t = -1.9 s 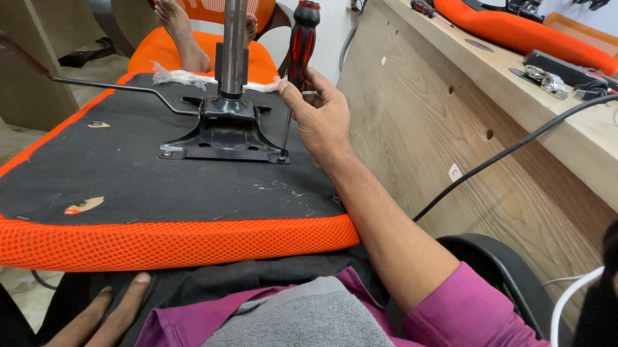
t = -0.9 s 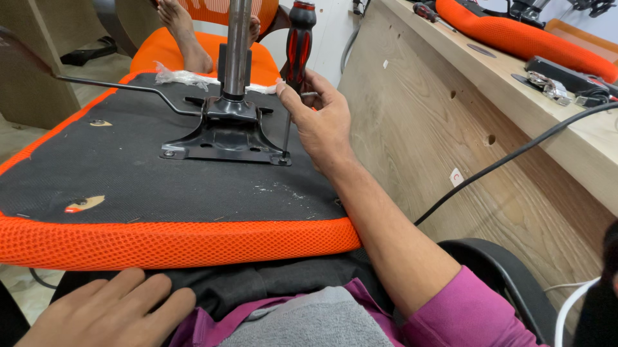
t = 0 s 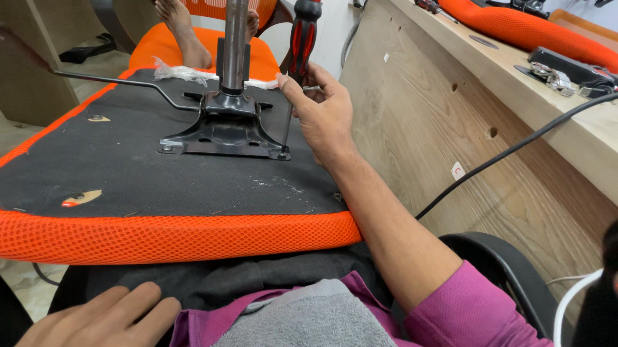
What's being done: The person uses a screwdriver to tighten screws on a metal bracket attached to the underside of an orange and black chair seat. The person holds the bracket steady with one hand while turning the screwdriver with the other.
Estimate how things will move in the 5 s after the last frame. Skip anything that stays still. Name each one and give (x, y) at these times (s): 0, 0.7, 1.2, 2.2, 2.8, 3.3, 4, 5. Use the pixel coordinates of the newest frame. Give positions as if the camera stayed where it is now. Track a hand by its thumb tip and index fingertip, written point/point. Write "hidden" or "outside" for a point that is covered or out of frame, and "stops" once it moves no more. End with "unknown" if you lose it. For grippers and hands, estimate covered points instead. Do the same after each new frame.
left hand: (167, 326)/(166, 305) (291, 141)/(285, 126) (294, 153)/(283, 142) (291, 137)/(288, 134) (294, 145)/(283, 141) (297, 147)/(286, 140) (296, 145)/(283, 139) (295, 149)/(276, 144)
right hand: (282, 79)/(286, 67) (287, 81)/(290, 67) (287, 78)/(292, 70) (284, 96)/(290, 72) (288, 101)/(291, 83) (287, 103)/(288, 88) (286, 101)/(287, 86) (278, 105)/(285, 97)

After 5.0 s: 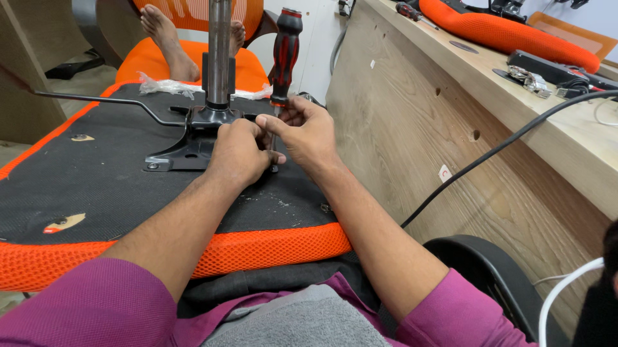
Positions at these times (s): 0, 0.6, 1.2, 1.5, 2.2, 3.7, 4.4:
right hand: (262, 118)/(269, 109) (265, 119)/(273, 110) (265, 117)/(270, 104) (267, 118)/(271, 109) (270, 114)/(275, 103) (271, 106)/(275, 90) (265, 106)/(275, 87)

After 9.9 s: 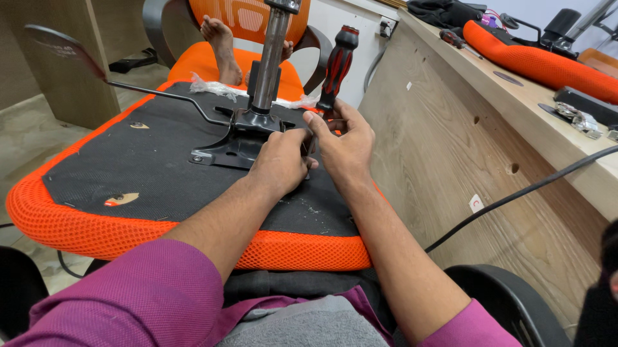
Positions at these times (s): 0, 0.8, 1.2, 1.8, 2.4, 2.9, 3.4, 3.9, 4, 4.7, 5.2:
right hand: (309, 117)/(325, 101) (308, 117)/(320, 108) (312, 118)/(320, 103) (309, 119)/(323, 105) (310, 117)/(321, 102) (306, 118)/(317, 103) (308, 119)/(318, 98) (317, 116)/(317, 104) (314, 114)/(318, 103) (308, 119)/(318, 110) (306, 121)/(311, 100)

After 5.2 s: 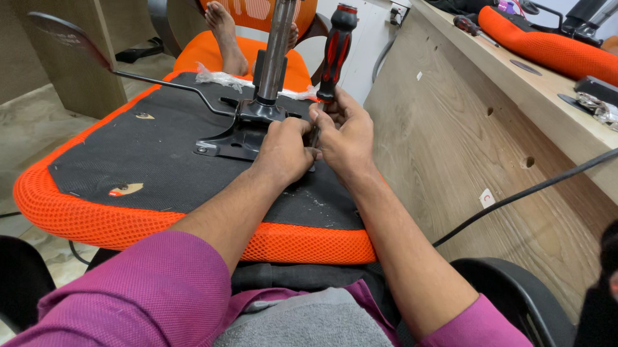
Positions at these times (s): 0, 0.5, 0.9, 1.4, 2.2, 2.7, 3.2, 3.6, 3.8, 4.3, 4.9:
red and black screwdriver: (329, 77) (335, 81) (336, 82) (331, 83) (323, 79) (332, 82) (338, 83) (341, 85) stops
right hand: (313, 111)/(318, 90) (317, 114)/(322, 95) (314, 114)/(321, 100) (314, 113)/(318, 97) (312, 116)/(319, 93) (316, 112)/(324, 90) (316, 110)/(326, 98) (320, 108)/(324, 95) (320, 103)/(326, 96) stops

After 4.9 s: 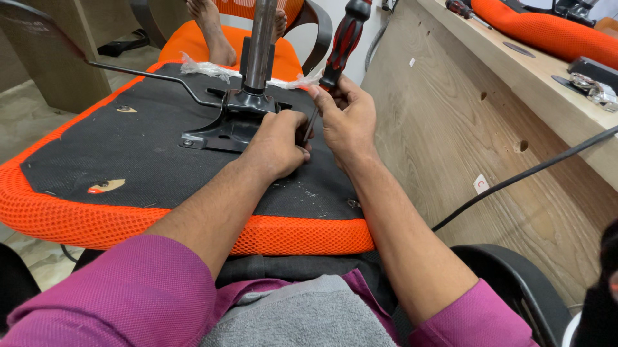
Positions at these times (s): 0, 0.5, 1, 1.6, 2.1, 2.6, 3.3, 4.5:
red and black screwdriver: (332, 70) (330, 69) (333, 72) (314, 68) (328, 73) (329, 61) (329, 61) (321, 61)
right hand: (312, 88)/(312, 80) (311, 88)/(320, 79) (314, 89)/(318, 74) (298, 93)/(301, 87) (316, 94)/(310, 73) (320, 77)/(318, 62) (322, 71)/(321, 57) (317, 63)/(323, 44)

